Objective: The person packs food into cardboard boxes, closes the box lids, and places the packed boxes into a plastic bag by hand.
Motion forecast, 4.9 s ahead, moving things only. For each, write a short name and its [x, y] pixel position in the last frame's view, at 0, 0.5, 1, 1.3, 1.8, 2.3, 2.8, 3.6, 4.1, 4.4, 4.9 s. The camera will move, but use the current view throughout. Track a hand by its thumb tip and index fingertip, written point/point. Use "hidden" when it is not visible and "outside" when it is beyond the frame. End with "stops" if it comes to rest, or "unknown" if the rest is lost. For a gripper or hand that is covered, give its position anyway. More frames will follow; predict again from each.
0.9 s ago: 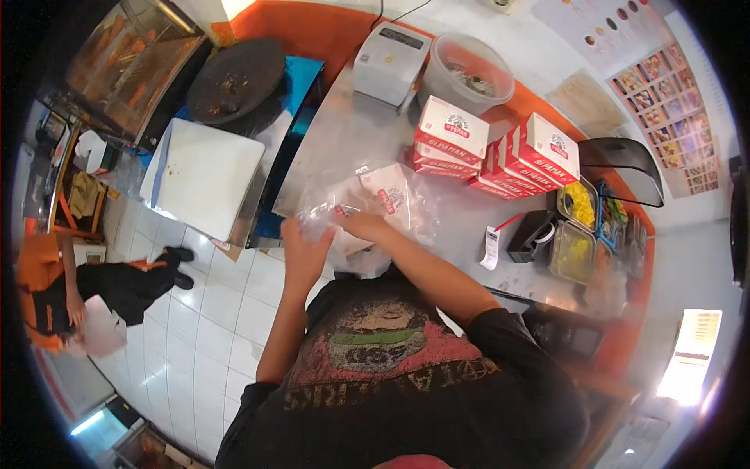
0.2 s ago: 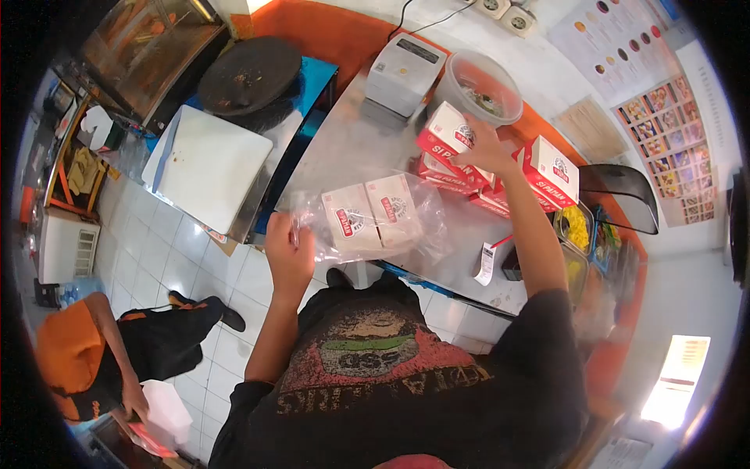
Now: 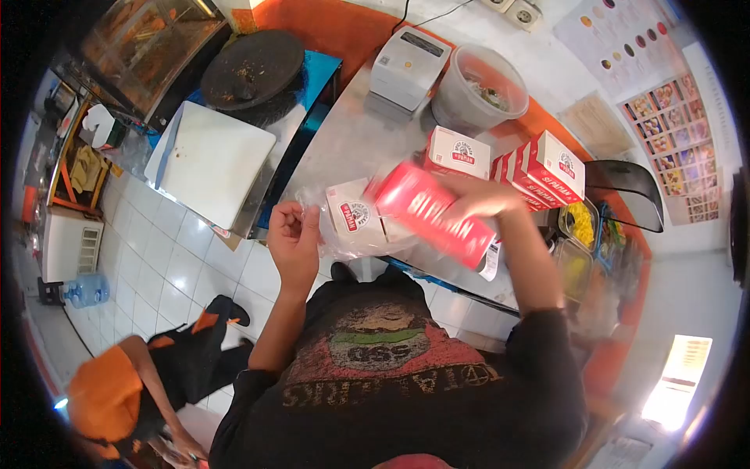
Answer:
clear plastic bag: [357, 223] [387, 219] [392, 219] [389, 216] [383, 207] [385, 212] [384, 213] [394, 210] [386, 209] [395, 212] [404, 212]
red and white food box: [431, 215] [401, 196] [424, 190] [424, 190] [424, 190] [424, 190] [424, 190] [424, 190] [424, 190] hidden hidden
red and white food box: [458, 155] [458, 155] [464, 157] [457, 149] [372, 237] [358, 207] [358, 205] [370, 215] [370, 215] [370, 215] [370, 225]
red and white food box: [467, 178] [467, 178] [467, 178] [467, 178] [467, 178] [467, 178] [467, 178] [473, 136] [391, 202] [405, 201] [479, 229]
left hand: [310, 210]/[304, 209] [336, 232]/[313, 197] [342, 250]/[313, 198] [331, 244]/[312, 194] [342, 245]/[341, 197] [361, 263]/[379, 214] [329, 233]/[342, 193] [342, 225]/[363, 193] [369, 258]/[385, 205] [360, 239]/[364, 190] [344, 191]/[348, 134]
right hand: [440, 223]/[409, 180] [377, 205]/[393, 185] [445, 165]/[445, 134] [458, 166]/[460, 119] [362, 232]/[357, 206] [339, 206]/[365, 180] [361, 205]/[368, 191] [458, 152]/[468, 102] [363, 191]/[372, 177] [369, 190]/[406, 167] [473, 213]/[490, 209]

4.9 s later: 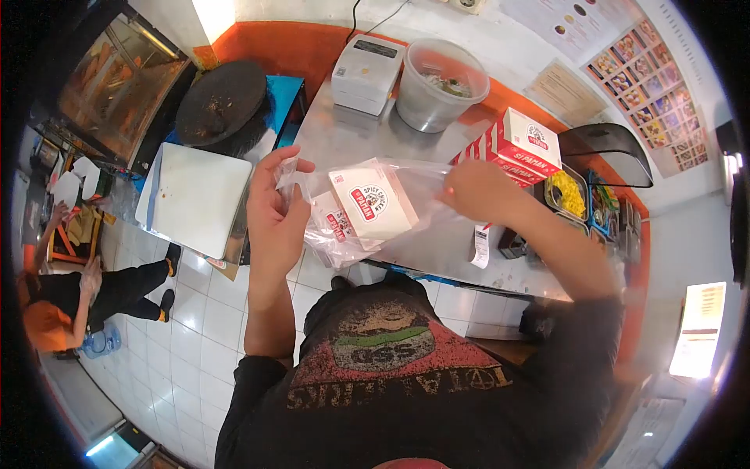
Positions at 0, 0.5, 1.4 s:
clear plastic bag: [366, 211] [373, 207] [555, 446]
red and white food box: [333, 229] [338, 221] [554, 461]
red and white food box: [371, 202] [405, 170] outside
left hand: [302, 201]/[296, 148] [310, 204]/[295, 155] [595, 405]/[601, 389]
right hand: [439, 201]/[458, 194] [462, 183]/[466, 176] [569, 456]/[570, 451]

